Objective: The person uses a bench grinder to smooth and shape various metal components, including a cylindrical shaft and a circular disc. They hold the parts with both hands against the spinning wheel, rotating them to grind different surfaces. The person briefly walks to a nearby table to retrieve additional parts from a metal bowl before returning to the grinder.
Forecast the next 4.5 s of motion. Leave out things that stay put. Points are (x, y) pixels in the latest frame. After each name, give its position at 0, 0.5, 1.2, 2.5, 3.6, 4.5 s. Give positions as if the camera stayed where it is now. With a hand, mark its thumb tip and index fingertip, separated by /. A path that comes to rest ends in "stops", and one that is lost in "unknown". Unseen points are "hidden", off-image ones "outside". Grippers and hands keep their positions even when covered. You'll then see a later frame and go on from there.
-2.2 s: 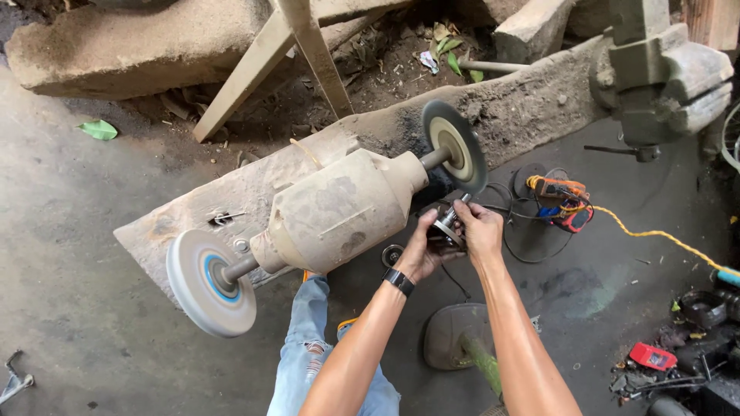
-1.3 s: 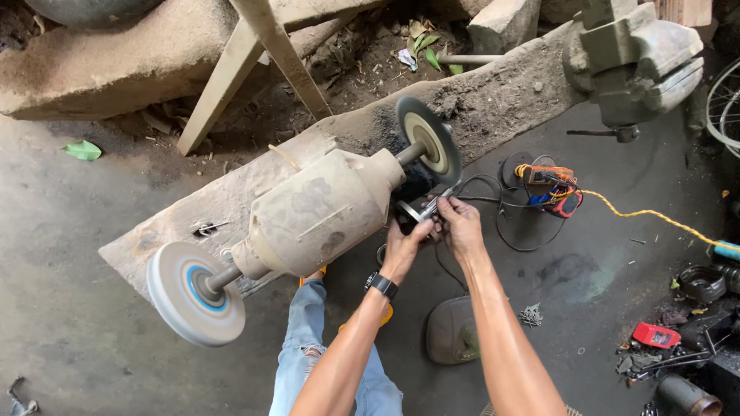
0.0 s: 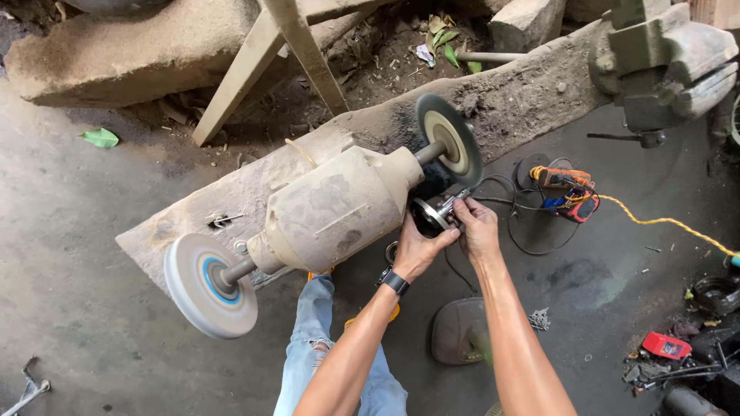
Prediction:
steel crankshaft half with disc, splined shaft and pin: (434, 215) (429, 240) outside hidden outside (480, 186)
left hand: (458, 233)/(438, 200) (415, 224)/(446, 242) outside unknown
right hand: (456, 200)/(449, 200) (450, 222)/(452, 231) outside unknown

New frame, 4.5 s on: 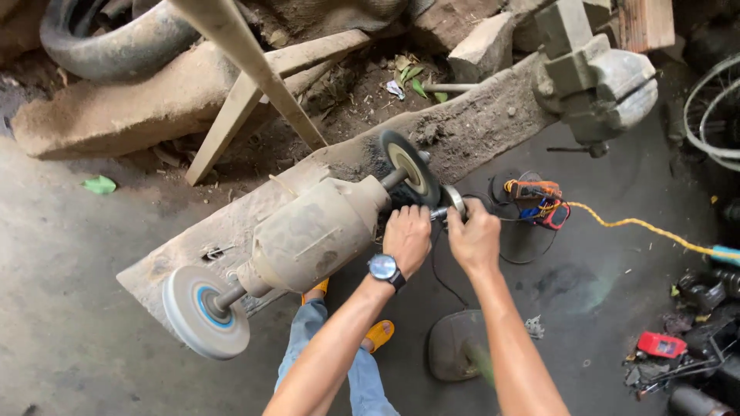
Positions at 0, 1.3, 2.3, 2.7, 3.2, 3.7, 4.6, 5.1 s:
steel crankshaft half with disc, splined shaft and pin: (451, 206) (455, 198) (447, 293) (427, 264) (417, 219) (431, 226) (416, 224) (418, 226)
left hand: (421, 228)/(421, 214) (437, 213)/(428, 217) (420, 275)/(420, 287) (415, 262)/(414, 255) (406, 229)/(404, 225) (419, 228)/(417, 223) (410, 238)/(404, 230) (409, 237)/(409, 238)
right hand: (452, 205)/(459, 203) (453, 215)/(461, 211) (456, 303)/(448, 291) (434, 267)/(425, 285) (414, 223)/(422, 230) (437, 222)/(445, 229) (415, 236)/(421, 254) (412, 229)/(418, 235)

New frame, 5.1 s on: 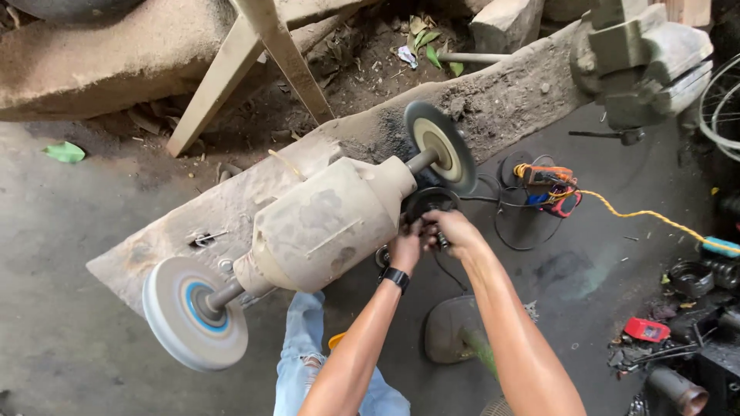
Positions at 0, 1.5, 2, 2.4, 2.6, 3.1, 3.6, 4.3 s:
steel crankshaft half with disc, splined shaft and pin: (431, 211) (472, 224) (463, 220) (464, 213) (457, 220) (457, 216) (461, 221) (472, 216)
left hand: (419, 222)/(419, 223) (440, 232)/(456, 229) (432, 220)/(447, 213) (432, 213)/(447, 206) (423, 224)/(433, 222) (445, 220)/(448, 215) (447, 222)/(447, 218) (467, 246)/(461, 221)
right hand: (426, 214)/(433, 222) (463, 241)/(468, 223) (443, 237)/(447, 223) (444, 229)/(448, 218) (443, 239)/(446, 226) (489, 209)/(465, 199) (494, 222)/(464, 210) (465, 232)/(478, 208)

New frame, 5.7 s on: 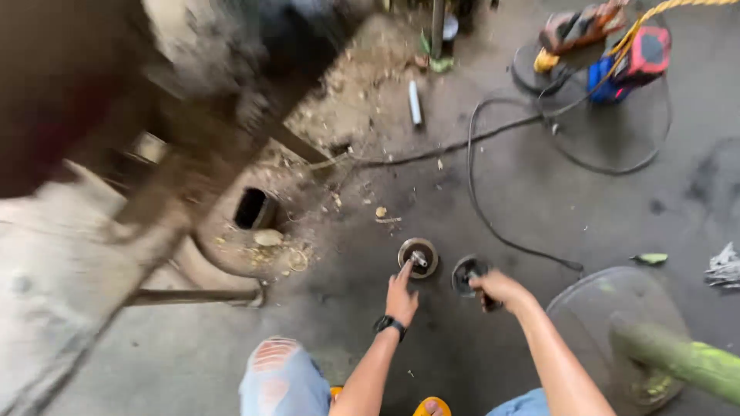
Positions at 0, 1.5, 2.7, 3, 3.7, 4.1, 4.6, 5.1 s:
steel crankshaft half with disc, splined shaft and pin: (471, 276) (454, 254) stops
steel crankshaft half with disc and tapered shaft: (417, 258) (505, 385) outside outside outside outside outside outside
left hand: (413, 293)/(407, 261) (497, 393)/(458, 340) (340, 63)/(322, 5) (352, 50)/(358, 36) (359, 23)/(357, 21) (313, 44)/outside outside (362, 73)/outside
right hand: (469, 279)/(475, 289) (535, 360)/(501, 368) outside/(396, 25) outside outside outside/(410, 7) outside (471, 6)/(431, 46)

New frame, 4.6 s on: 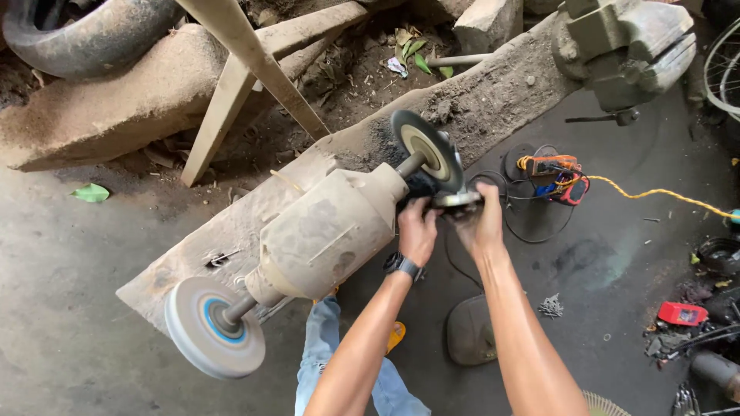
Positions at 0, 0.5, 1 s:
steel crankshaft half with disc and tapered shaft: (457, 198) (465, 268) (461, 234)
left hand: (433, 210)/(433, 194) (444, 288)/(462, 262) (432, 242)/(444, 226)
right hand: (483, 186)/(471, 194) (487, 258)/(466, 253) (484, 223)/(465, 223)

